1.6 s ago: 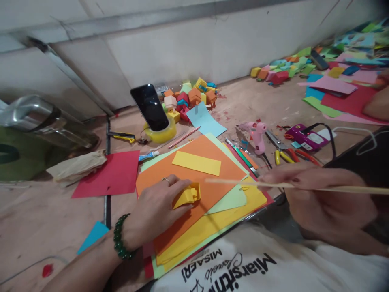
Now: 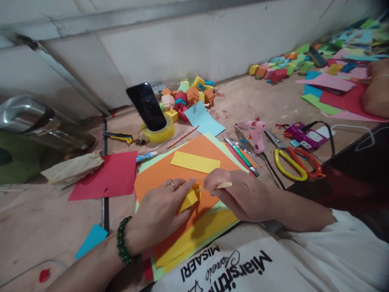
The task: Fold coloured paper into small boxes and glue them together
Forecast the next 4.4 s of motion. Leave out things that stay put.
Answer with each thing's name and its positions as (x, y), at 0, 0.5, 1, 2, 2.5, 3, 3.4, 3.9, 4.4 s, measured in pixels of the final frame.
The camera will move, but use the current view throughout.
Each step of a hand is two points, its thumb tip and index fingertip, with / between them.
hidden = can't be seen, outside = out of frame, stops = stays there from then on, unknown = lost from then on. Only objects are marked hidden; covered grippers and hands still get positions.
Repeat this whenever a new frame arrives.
small yellow paper box: (190, 198) (191, 196) (181, 180) (184, 180) (186, 179) (185, 179) (187, 179) (186, 184) (189, 184)
thin wooden stick: (216, 187) (216, 177) (256, 162) (222, 151) stops
left hand: (189, 203)/(196, 183) (193, 202)/(197, 182) (183, 186)/(180, 159) (184, 184)/(184, 161) (187, 185)/(180, 156) (186, 187)/(182, 160) (184, 186)/(183, 161) (182, 179)/(187, 162) (185, 181)/(194, 170)
right hand: (219, 195)/(209, 204) (214, 180)/(209, 184) (255, 166)/(243, 165) (195, 181)/(193, 173) (196, 186)/(189, 173) (195, 189)/(191, 179) (194, 188)/(195, 176) (199, 181)/(192, 181) (197, 177)/(196, 179)

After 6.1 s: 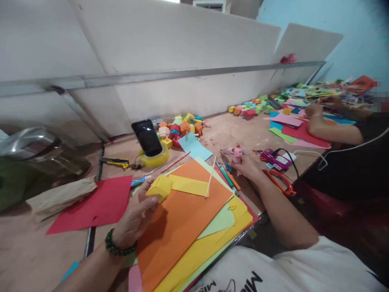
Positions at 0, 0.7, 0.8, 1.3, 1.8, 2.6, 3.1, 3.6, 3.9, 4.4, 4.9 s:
small yellow paper box: (160, 188) (167, 192) (168, 193) (167, 193) (168, 194) (168, 194) (168, 194) (168, 195) (168, 195) (169, 194) (164, 189)
pink hot glue gun: (235, 154) (214, 194) (208, 198) (206, 197) (206, 197) (206, 199) (204, 198) (203, 197) (205, 200) (211, 200) (235, 153)
left hand: (161, 194)/(158, 179) (169, 201)/(168, 183) (169, 201)/(169, 185) (171, 201)/(170, 186) (171, 202)/(170, 186) (171, 201)/(171, 186) (171, 202)/(170, 186) (171, 202)/(171, 187) (171, 202)/(171, 187) (171, 203)/(170, 188) (169, 197)/(164, 182)
right hand: (229, 163)/(234, 163) (213, 213)/(196, 196) (207, 215)/(190, 197) (206, 215)/(189, 194) (205, 215)/(198, 205) (207, 218)/(194, 202) (205, 215)/(188, 197) (206, 217)/(190, 196) (208, 219)/(191, 197) (215, 216)/(201, 210) (229, 157)/(236, 160)

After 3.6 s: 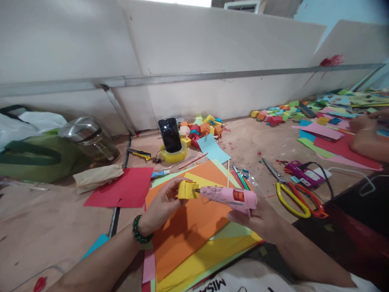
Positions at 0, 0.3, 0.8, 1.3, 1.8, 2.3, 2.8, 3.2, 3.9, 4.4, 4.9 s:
small yellow paper box: (188, 190) (188, 189) (189, 189) (186, 184) (186, 185) (189, 192) (192, 198) stops
pink hot glue gun: (232, 197) (234, 200) (243, 200) (260, 159) (258, 167) stops
small folded blue paper piece: hidden hidden hidden hidden hidden (227, 195) (203, 197) stops
left hand: (190, 197)/(191, 183) (190, 197)/(190, 182) (191, 198)/(190, 184) (189, 192)/(184, 177) (189, 193)/(184, 179) (192, 199)/(189, 186) (195, 207)/(196, 192) (196, 208)/(196, 192) (191, 208)/(195, 191) stops
right hand: (227, 219)/(210, 194) (228, 220)/(210, 196) (237, 219)/(220, 211) (250, 163)/(257, 167) (250, 176)/(244, 174) (233, 201)/(230, 208) (208, 203)/(205, 208) (207, 202)/(204, 206) (206, 200)/(204, 205) (206, 200)/(203, 204) (204, 210)/(199, 200)

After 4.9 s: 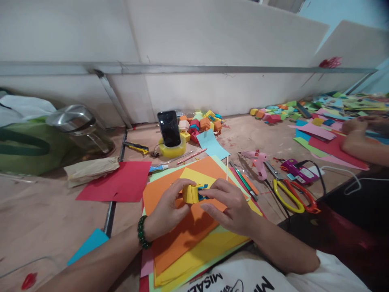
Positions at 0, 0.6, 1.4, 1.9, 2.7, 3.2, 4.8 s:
small yellow paper box: (191, 194) (194, 196) (193, 193) (201, 195) (225, 120) (226, 129) (226, 129)
small folded blue paper piece: (202, 192) (206, 196) (207, 192) (215, 199) hidden hidden hidden
yellow paper strip: (199, 176) (199, 176) (199, 176) (199, 176) (199, 176) (199, 176) (135, 186)
orange paper sheet: (189, 209) (189, 209) (189, 209) (189, 209) (189, 209) (189, 209) (195, 202)
left hand: (187, 202)/(196, 186) (187, 203)/(202, 185) (197, 201)/(197, 183) (193, 201)/(191, 175) (190, 206)/(203, 191) (204, 239)/(198, 227) (164, 206)/(158, 197)
right hand: (205, 205)/(200, 195) (200, 206)/(200, 190) (202, 205)/(202, 182) (209, 208)/(205, 188) (226, 124)/(229, 121) (217, 158)/(219, 157) (234, 203)/(229, 202)

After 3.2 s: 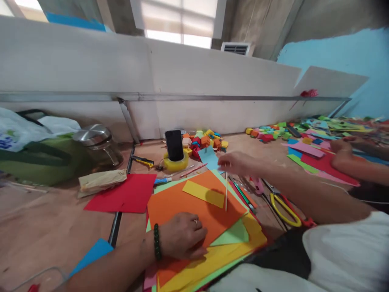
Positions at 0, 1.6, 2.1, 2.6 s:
yellow paper strip: (204, 194) (145, 199) (140, 205) (140, 205)
orange paper sheet: (193, 214) (200, 214) (204, 209) (203, 204)
left hand: (207, 252)/(201, 239) (168, 216)/(163, 208) unknown
right hand: (217, 171)/(220, 170) (235, 216)/(230, 215) (240, 214)/(241, 222) (245, 207)/(243, 214)

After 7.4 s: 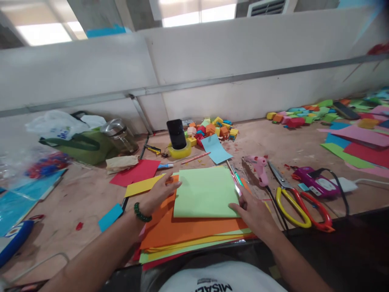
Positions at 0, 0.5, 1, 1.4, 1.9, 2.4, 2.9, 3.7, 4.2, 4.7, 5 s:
light green paper sheet: (207, 193) (205, 195) (200, 189) (196, 195) (191, 196) (187, 191) (186, 188) (195, 194) (193, 202) stops
right hand: (233, 202)/(232, 187) (232, 200)/(231, 184) (228, 199)/(228, 173) (217, 192)/(217, 178) (208, 194)/(212, 181) (214, 189)/(220, 181) (214, 194)/(217, 193) (217, 186)/(225, 174) unknown

